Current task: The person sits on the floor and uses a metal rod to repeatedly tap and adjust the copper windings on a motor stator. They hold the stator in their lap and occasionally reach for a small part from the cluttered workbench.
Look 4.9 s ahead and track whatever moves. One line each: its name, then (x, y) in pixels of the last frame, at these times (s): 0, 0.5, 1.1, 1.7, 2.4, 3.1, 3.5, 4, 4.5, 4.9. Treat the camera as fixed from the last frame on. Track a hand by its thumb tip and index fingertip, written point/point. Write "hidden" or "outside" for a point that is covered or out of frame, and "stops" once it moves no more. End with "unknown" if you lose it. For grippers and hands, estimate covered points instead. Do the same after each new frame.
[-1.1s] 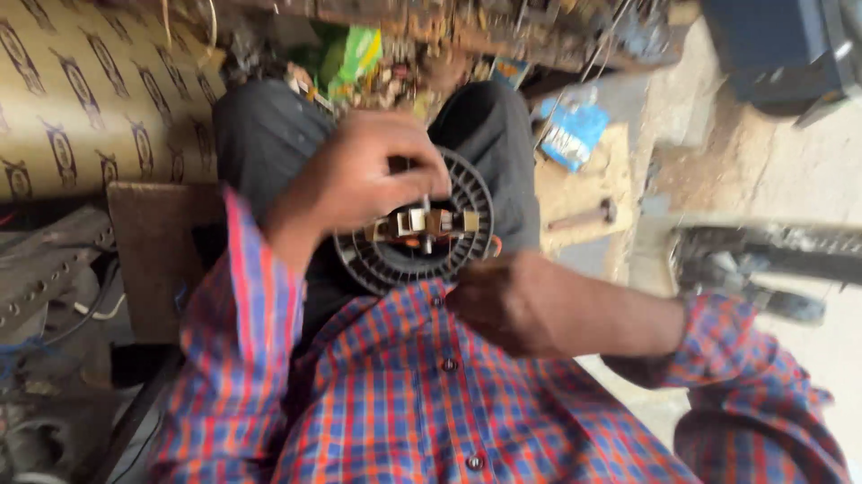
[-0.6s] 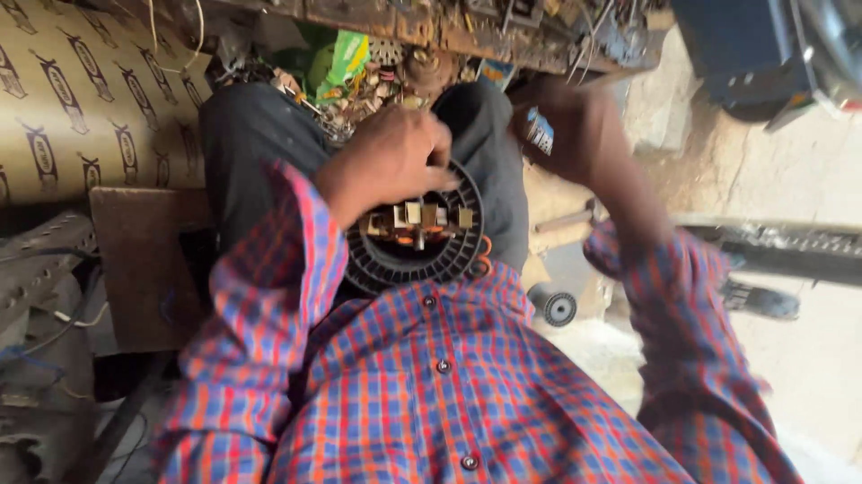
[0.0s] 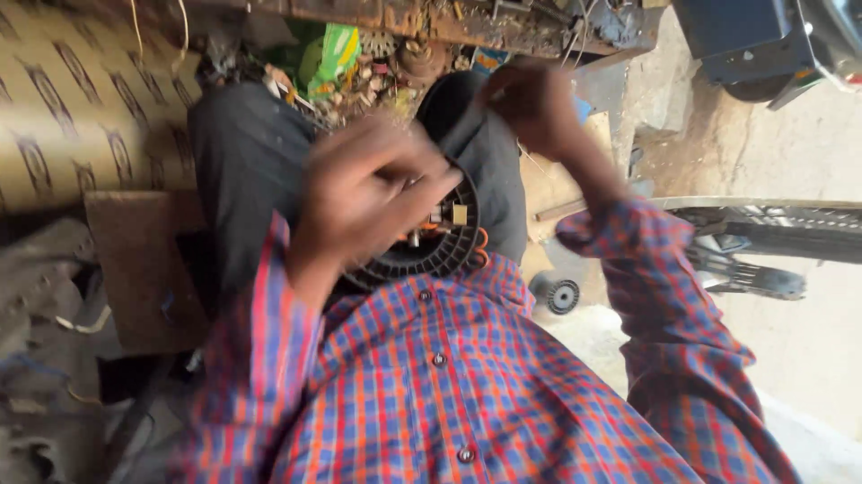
copper-wound motor stator with metal shaft: (426, 222) (409, 216) (409, 217) (416, 219) (405, 222) (401, 222) (392, 223) stops
left hand: (428, 187)/(410, 182) (414, 254)/(414, 250) (427, 261)/(421, 239) (400, 244)/(392, 238) (410, 155)/(387, 150) (395, 138)/(370, 136) (392, 137)/(369, 139) (392, 137)/(368, 143) (394, 131)/(370, 134) (388, 134)/(365, 135)
right hand: (480, 111)/(469, 105) (451, 198)/(457, 193) (454, 260)/(439, 243) (451, 153)/(449, 147) (648, 146)/(649, 147) (584, 183)/(586, 179) (522, 192)/(525, 192) (529, 192)/(529, 193) (516, 192)/(517, 187) (513, 196)/(514, 191)

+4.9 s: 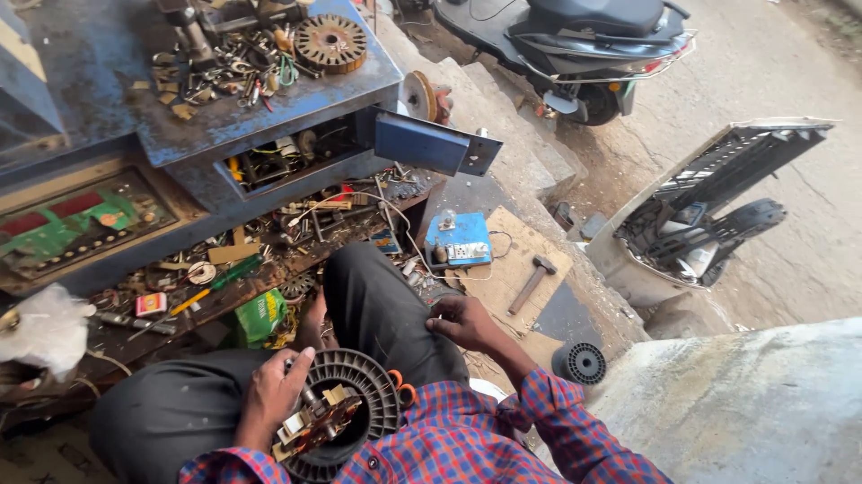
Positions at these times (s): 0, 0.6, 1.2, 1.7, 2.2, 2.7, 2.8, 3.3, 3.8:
copper-wound motor stator with metal shaft: (318, 421) (319, 422) (314, 425) (318, 427) (323, 418) (326, 401) stops
left hand: (308, 349)/(301, 358) (307, 354)/(301, 368) (302, 355)/(293, 362) (307, 365)/(299, 377) (313, 353)/(305, 360) (231, 325)/(248, 321) (227, 330)/(248, 326) (241, 336)/(258, 327) (244, 340)/(260, 337)
right hand: (430, 324)/(432, 319) (433, 327)/(436, 321) (525, 266)/(527, 265) (552, 211)/(559, 202) (432, 389)/(439, 381) (416, 376)/(432, 381) (417, 374)/(433, 380) (418, 366)/(433, 364) (415, 402)/(430, 341)

